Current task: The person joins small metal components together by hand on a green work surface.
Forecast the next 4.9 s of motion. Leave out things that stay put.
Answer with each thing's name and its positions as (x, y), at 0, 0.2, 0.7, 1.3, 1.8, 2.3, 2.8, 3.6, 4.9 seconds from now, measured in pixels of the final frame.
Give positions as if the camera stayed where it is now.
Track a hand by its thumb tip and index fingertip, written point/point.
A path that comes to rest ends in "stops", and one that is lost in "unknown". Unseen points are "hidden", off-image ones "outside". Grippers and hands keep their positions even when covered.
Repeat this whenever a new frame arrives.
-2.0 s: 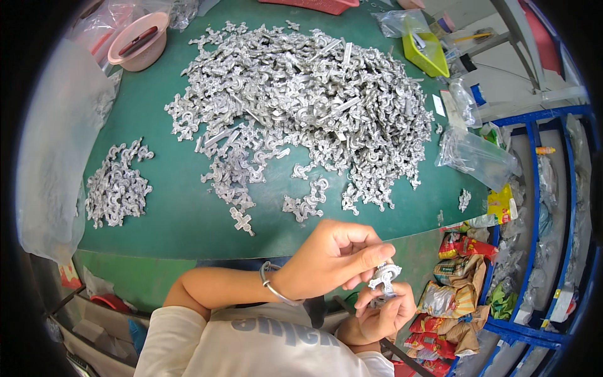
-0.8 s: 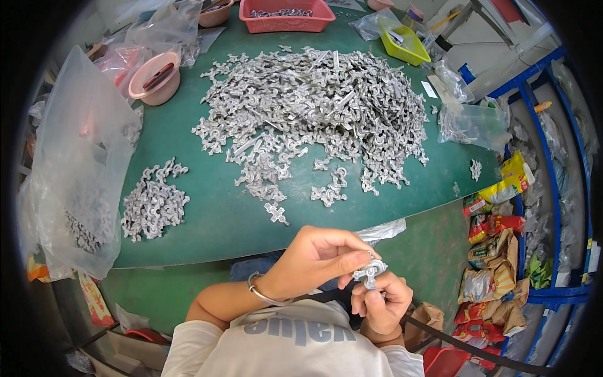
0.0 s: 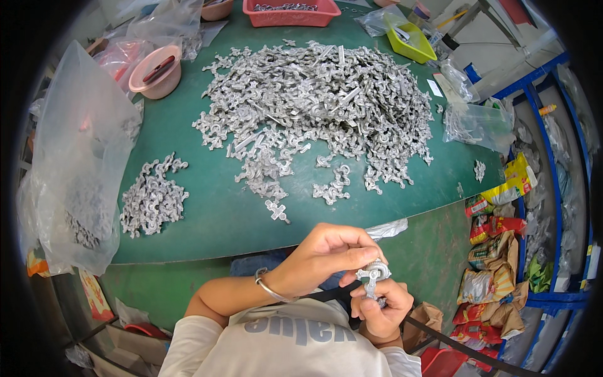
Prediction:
silver metal cross with ring: (373, 276) (372, 277) (371, 278) (371, 276) (381, 271) (383, 273) (382, 273) (334, 244) (270, 208)
left hand: (372, 251)/(380, 263) (374, 252)/(382, 263) (371, 252)/(380, 264) (369, 251)/(378, 261) (369, 253)/(379, 261) (368, 258)/(379, 262) (367, 259)/(379, 260) (321, 230)/(333, 234) (182, 188)/(185, 173)
right hand: (359, 298)/(357, 293) (357, 299)/(355, 294) (355, 300)/(354, 293) (355, 298)/(353, 291) (385, 293)/(369, 287) (402, 288)/(379, 284) (397, 290)/(375, 284) (347, 255)/(335, 257) (281, 222)/(274, 230)

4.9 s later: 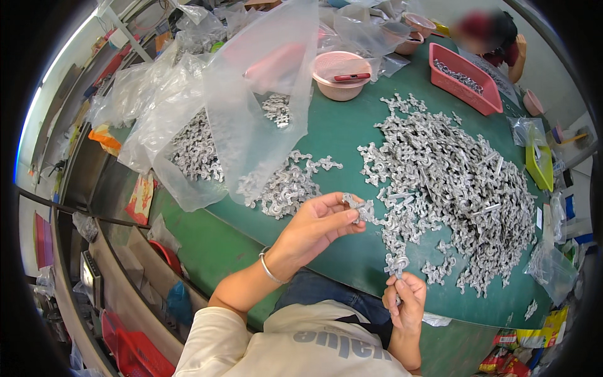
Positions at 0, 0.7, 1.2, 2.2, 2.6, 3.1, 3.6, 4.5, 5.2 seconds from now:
silver metal cross with ring: (397, 266) (440, 277) (437, 261) (424, 255) (414, 249) (405, 247) (399, 247) (400, 255) (405, 262)
silver metal cross with ring: (363, 209) (394, 278) (401, 284) (399, 288) (315, 203) hidden hidden hidden hidden
left hand: (353, 214)/(360, 202) (380, 289)/(383, 272) (385, 285)/(393, 281) (381, 283)/(389, 284) (312, 211)/(313, 204) (204, 163)/(198, 153) (195, 144)/(192, 140) (338, 281)/(347, 284) (345, 277)/(349, 279)
right hand: (399, 281)/(388, 283) (421, 284)/(414, 278) (420, 278)/(413, 277) (420, 273)/(407, 278) (408, 262)/(399, 266) (401, 256)/(392, 262) (401, 257)/(392, 262) (388, 271)/(378, 261) (389, 278)/(382, 276)

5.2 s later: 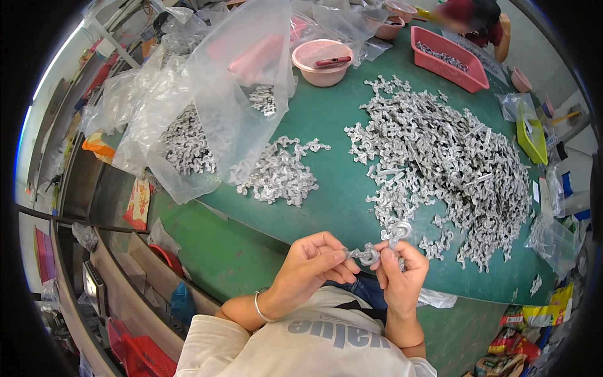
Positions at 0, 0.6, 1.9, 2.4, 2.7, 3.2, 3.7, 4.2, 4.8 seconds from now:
silver metal cross with ring: (398, 233) (403, 225) (428, 231) (427, 222) (397, 226) (401, 260) (418, 279) (429, 290) (430, 289)
silver metal cross with ring: (365, 255) (375, 259) (395, 261) (343, 209) hidden hidden hidden hidden hidden
left hand: (337, 251)/(342, 253) (347, 265)/(352, 267) (367, 264)/(375, 271) (323, 217)/(327, 212) (288, 194)/(288, 184) (383, 270)/(399, 236) (397, 288)/(417, 256) (407, 297)/(432, 266) (408, 296)/(432, 265)
right hand: (383, 249)/(376, 248) (392, 244)/(382, 244) (415, 249)/(409, 248) (414, 234)/(403, 236) (394, 242)/(381, 241) (401, 278)/(391, 285) (413, 297)/(399, 299) (427, 312)/(410, 305) (427, 312)/(405, 309)

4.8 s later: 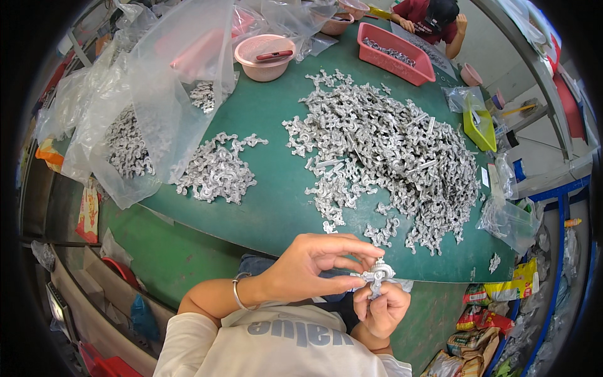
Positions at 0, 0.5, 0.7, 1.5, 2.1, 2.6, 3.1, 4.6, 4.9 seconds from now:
silver metal cross with ring: (379, 275) (377, 274) (377, 274) (374, 274) (373, 272) (370, 264) (368, 262) (361, 259) (388, 261)
left hand: (356, 284)/(378, 251) (356, 283)/(378, 251) (358, 281)/(379, 252) (354, 278)/(373, 256) (355, 274)/(372, 253) (354, 273)/(371, 236) (352, 270)/(370, 237) (348, 273)/(363, 245) (345, 250)/(349, 224)
right hand: (380, 298)/(357, 297) (378, 295)/(354, 294) (370, 294)/(351, 293) (357, 293)/(346, 288) (355, 293)/(347, 288) (368, 285)/(350, 286) (373, 285)/(352, 287) (367, 275)/(367, 265) (393, 253)/(384, 248)

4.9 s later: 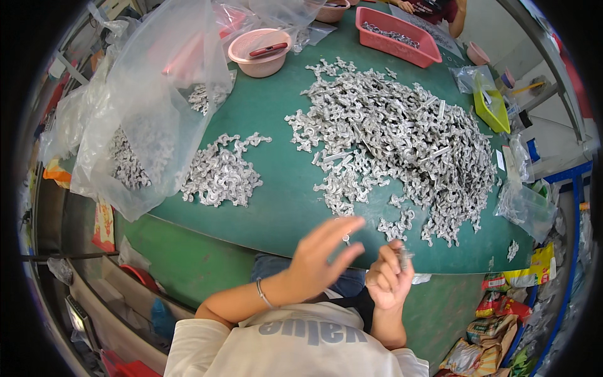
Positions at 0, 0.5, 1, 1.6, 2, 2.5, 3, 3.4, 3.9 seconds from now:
silver metal cross with ring: (402, 258) (398, 254) (390, 259) (391, 283) (392, 284) (393, 282) (392, 284) (392, 284) (397, 289)
silver metal cross with ring: hidden (326, 191) (368, 252) (376, 264) (378, 264) (381, 266) (378, 260) (381, 272) (386, 272)
left hand: (356, 249)/(358, 223) (319, 199)/(324, 182) (353, 255)/(363, 234) (358, 274)/(368, 253) (357, 274)/(367, 255) (356, 276)/(364, 263) (355, 264)/(359, 256) (355, 278)/(367, 268) (357, 287)/(367, 282)
right hand: (407, 249)/(397, 245) (412, 232)/(406, 230) (376, 252)/(372, 240) (390, 262)/(383, 250) (391, 259)/(383, 251) (393, 261)/(389, 255) (390, 258)/(386, 253) (394, 266)/(389, 257) (397, 264)/(388, 259)

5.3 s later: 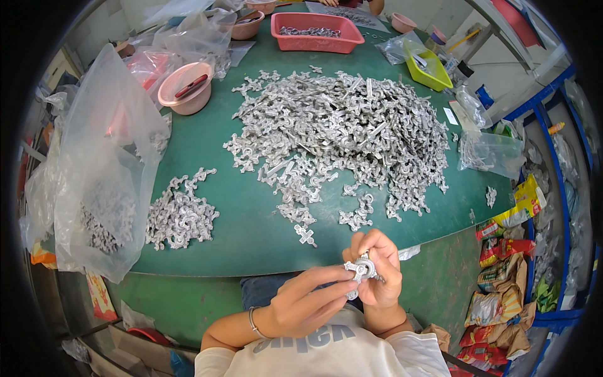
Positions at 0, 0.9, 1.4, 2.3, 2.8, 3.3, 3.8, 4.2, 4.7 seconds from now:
silver metal cross with ring: (378, 277) hidden hidden (351, 253) (356, 254) (360, 256) (358, 276) (354, 271) (353, 264)
silver metal cross with ring: (360, 270) (200, 191) stops
silver metal cross with ring: hidden (306, 194) (318, 191) (319, 254) (324, 264) (330, 264) (333, 265) (329, 259) (329, 251)
left hand: (342, 293)/(352, 282) (218, 232)/(218, 214) (262, 236)/(258, 219) (302, 265)/(298, 251) (308, 278)/(304, 265) (312, 281)/(309, 267) (311, 283)/(314, 271) (309, 274)/(307, 264) (301, 258)/(309, 259)
right hand: (374, 252)/(361, 252) (307, 200)/(314, 199) (320, 190)/(320, 190) (330, 253)/(326, 243) unknown

